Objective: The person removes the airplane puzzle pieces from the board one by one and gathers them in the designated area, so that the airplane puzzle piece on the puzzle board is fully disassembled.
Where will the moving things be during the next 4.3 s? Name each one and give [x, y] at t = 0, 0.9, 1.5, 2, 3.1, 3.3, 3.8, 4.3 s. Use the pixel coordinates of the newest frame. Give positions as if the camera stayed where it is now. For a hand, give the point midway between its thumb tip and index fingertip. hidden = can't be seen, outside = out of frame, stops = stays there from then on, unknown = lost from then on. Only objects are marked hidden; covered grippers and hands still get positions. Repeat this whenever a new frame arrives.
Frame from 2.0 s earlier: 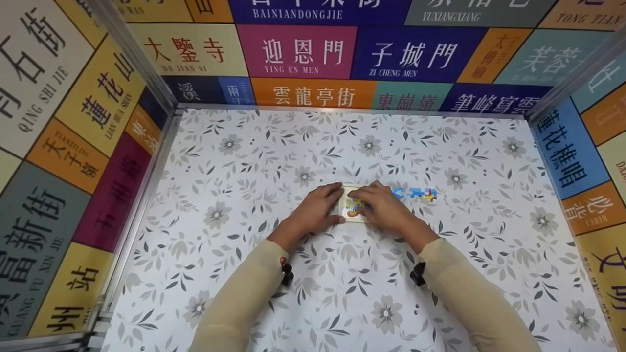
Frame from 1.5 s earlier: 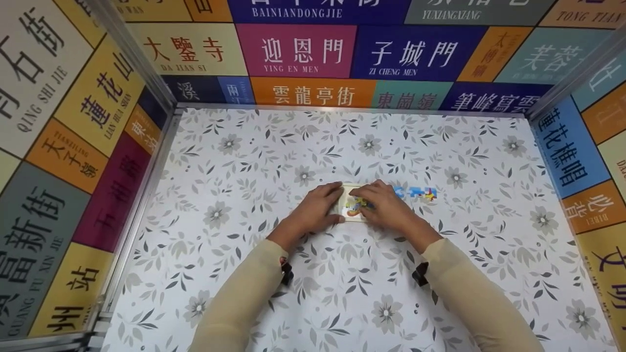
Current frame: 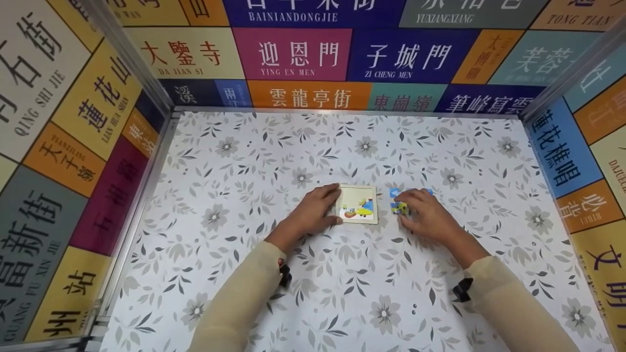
right hand: [402, 204] [416, 211] [415, 210] [407, 208] [368, 203] stops

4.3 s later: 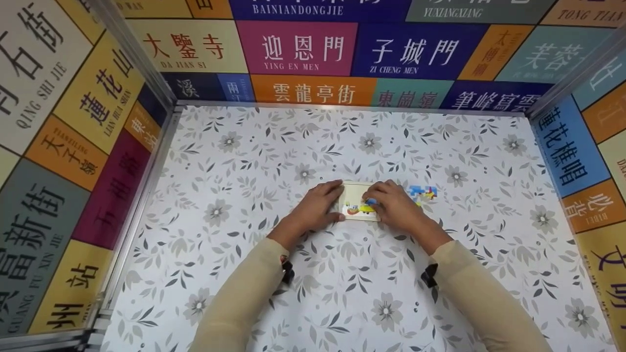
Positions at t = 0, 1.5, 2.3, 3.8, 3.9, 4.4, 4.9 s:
blue airplane tail puzzle piece: [372, 201] [427, 206] [433, 207] stops
right hand: [372, 198] [428, 200] [437, 209] [362, 201] [357, 203] [351, 204] [352, 206]

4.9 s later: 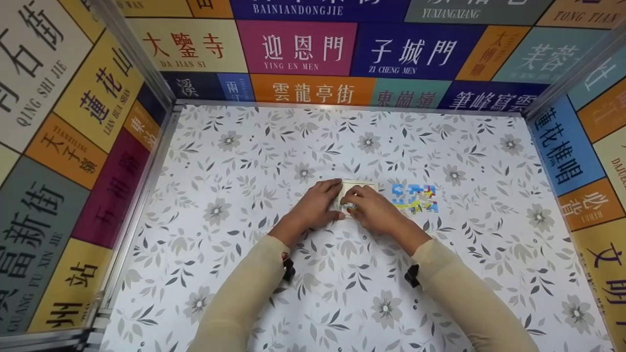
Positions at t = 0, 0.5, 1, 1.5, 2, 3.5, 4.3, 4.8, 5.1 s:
red and white puzzle piece: [349, 208] [349, 208] [349, 207] [376, 206] [400, 218] hidden hidden hidden hidden
right hand: [352, 204] [352, 204] [352, 204] [376, 204] [405, 217] [374, 207] [363, 206] stops

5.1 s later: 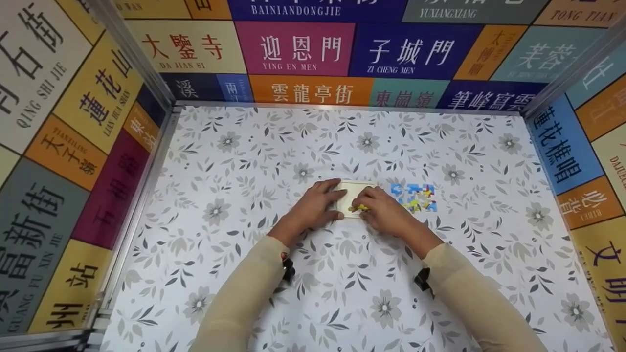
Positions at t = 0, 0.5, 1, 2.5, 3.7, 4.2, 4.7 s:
yellow airplane belly puzzle piece: [360, 207] [363, 208] [390, 213] [422, 222] hidden hidden hidden
right hand: [363, 207] [366, 208] [391, 212] [425, 218] [382, 208] [372, 207] [373, 208]

